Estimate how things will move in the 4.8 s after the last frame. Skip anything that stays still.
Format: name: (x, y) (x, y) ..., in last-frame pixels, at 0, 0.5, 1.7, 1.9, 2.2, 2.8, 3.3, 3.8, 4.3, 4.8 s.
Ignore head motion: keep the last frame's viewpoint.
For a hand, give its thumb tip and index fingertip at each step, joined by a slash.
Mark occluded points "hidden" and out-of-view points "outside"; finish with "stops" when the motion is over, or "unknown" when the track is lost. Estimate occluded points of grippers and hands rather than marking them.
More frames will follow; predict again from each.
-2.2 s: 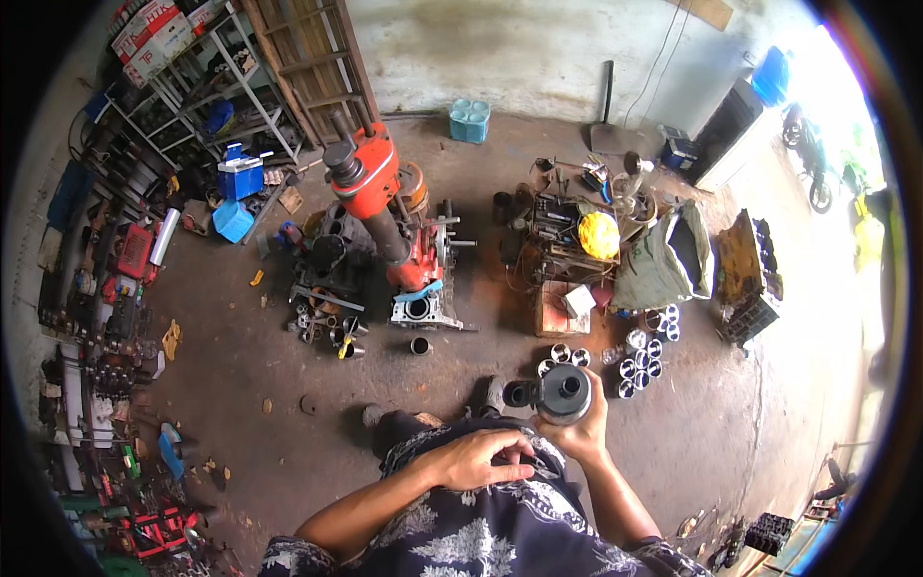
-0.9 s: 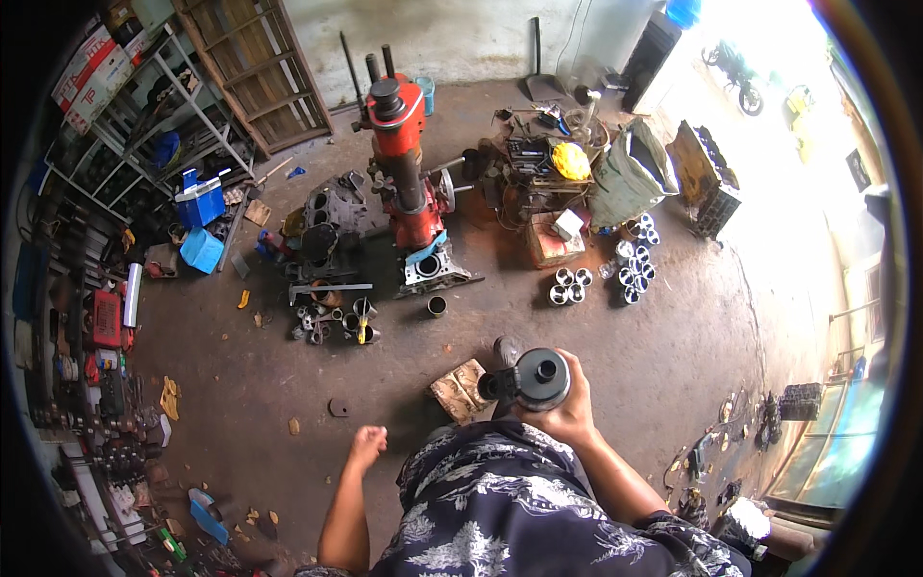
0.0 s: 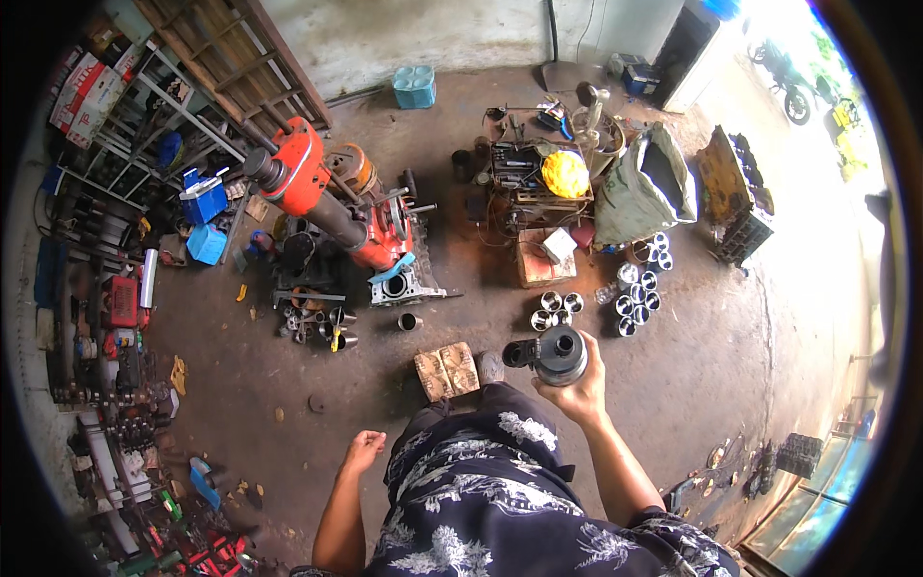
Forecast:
water bottle with dark flip cap: (560, 356) (505, 365) (479, 289) (480, 275) (467, 271) (457, 268) (449, 267) (458, 258) stops
low cardboard-covered stool: (447, 371) (447, 371) (440, 349) (442, 355) stops
left hand: (383, 434)/(380, 437) (380, 434)/(377, 439) (425, 368)/(419, 360) (442, 355)/(440, 347) (458, 369)/(448, 351) (475, 367)/(479, 351) (481, 347)/(487, 335) (481, 333)/(485, 320) (480, 331)/(484, 319) (474, 304)/(469, 296)
right hand: (536, 382)/(568, 334) (490, 393)/(515, 338) (460, 299)/(487, 278) (464, 286)/(487, 264) (457, 285)/(473, 259) (446, 282)/(462, 255) (438, 282)/(454, 255) (444, 271)/(462, 247) (451, 265)/(470, 243) (449, 265)/(468, 242)

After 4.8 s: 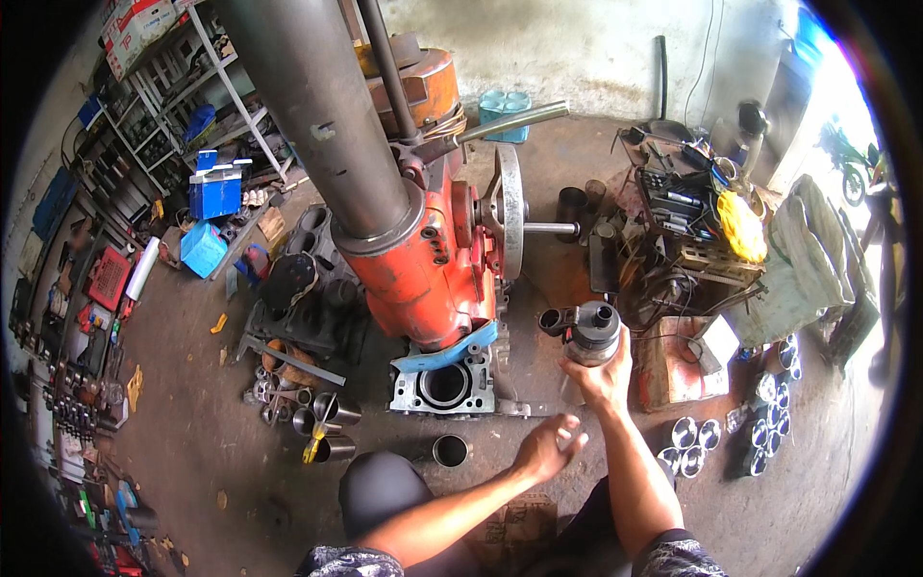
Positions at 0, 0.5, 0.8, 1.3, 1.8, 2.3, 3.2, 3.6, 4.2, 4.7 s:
left hand: (584, 438)/(573, 422) (569, 418)/(552, 378) (569, 420)/(554, 380) (567, 421)/(553, 383) (566, 419)/(551, 385) (566, 417)/(546, 378) (565, 420)/(546, 380) (567, 422)/(549, 382) (569, 425)/(546, 390) (581, 434)/(572, 438)
right hand: (563, 361)/(604, 321) (554, 367)/(589, 327) (553, 368)/(588, 329) (552, 371)/(586, 330) (552, 371)/(586, 331) (553, 371)/(590, 329) (552, 373)/(589, 331) (552, 375)/(589, 332) (552, 376)/(590, 331) (567, 368)/(602, 327)

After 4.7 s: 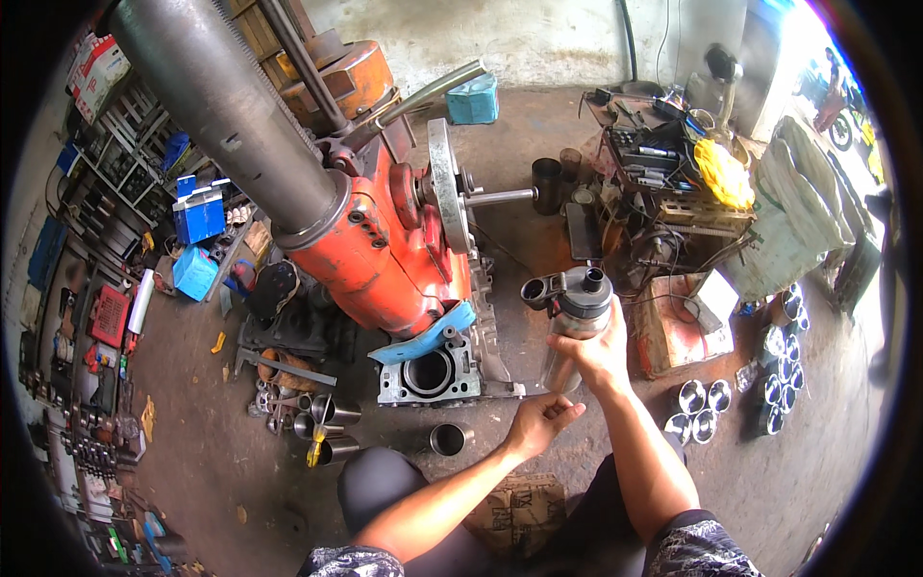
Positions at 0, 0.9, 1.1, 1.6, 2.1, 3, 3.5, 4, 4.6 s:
water bottle with dark flip cap: (580, 313) (571, 327) (569, 323) (563, 326) (561, 326) (560, 331) (557, 332) (554, 332) (548, 338)
left hand: (577, 410)/(570, 415) outside outside outside outside outside outside (521, 369)/(497, 331) (489, 348)/(468, 321)
right hand: (549, 342)/(583, 294) (547, 355)/(578, 305) (546, 353)/(577, 304) (539, 357)/(571, 303) (539, 357)/(569, 304) (538, 361)/(569, 306) (537, 364)/(566, 307) (534, 364)/(560, 308) (534, 373)/(556, 314)

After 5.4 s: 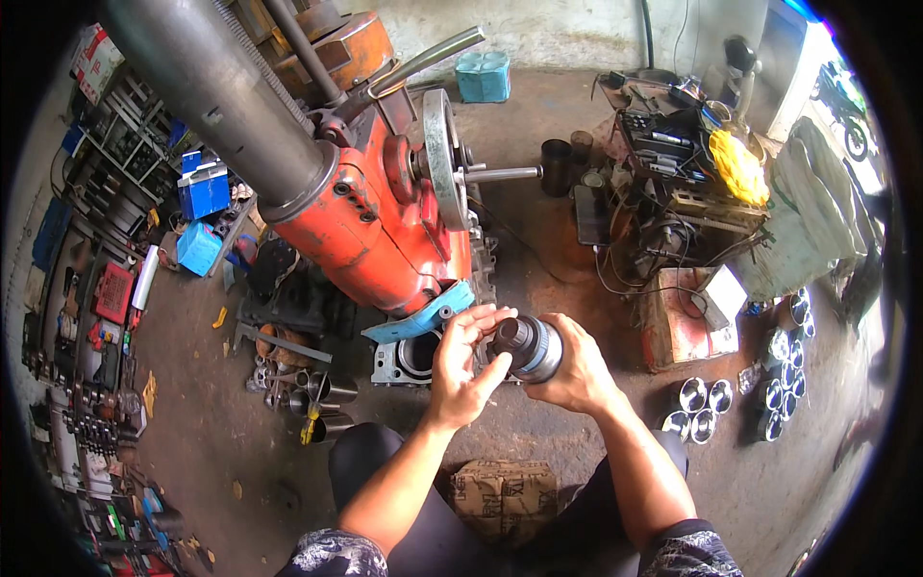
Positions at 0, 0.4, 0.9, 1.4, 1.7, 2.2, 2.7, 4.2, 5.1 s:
water bottle with dark flip cap: (528, 349) (523, 352) (520, 355) (519, 358) (517, 364) (525, 362) (524, 353) stops
left hand: (520, 353)/(488, 312) (515, 352)/(492, 322) (519, 349)/(497, 322) (512, 345)/(499, 325) (520, 350)/(504, 332) (521, 349)/(508, 326) (538, 357)/(508, 319) (543, 361)/(503, 319) (544, 362)/(507, 321)
right hand: (531, 385)/(538, 322) (525, 391)/(533, 328) (524, 392)/(532, 330) (520, 397)/(528, 334) (519, 408)/(523, 342) (528, 405)/(531, 340) (528, 390)/(537, 333) stops

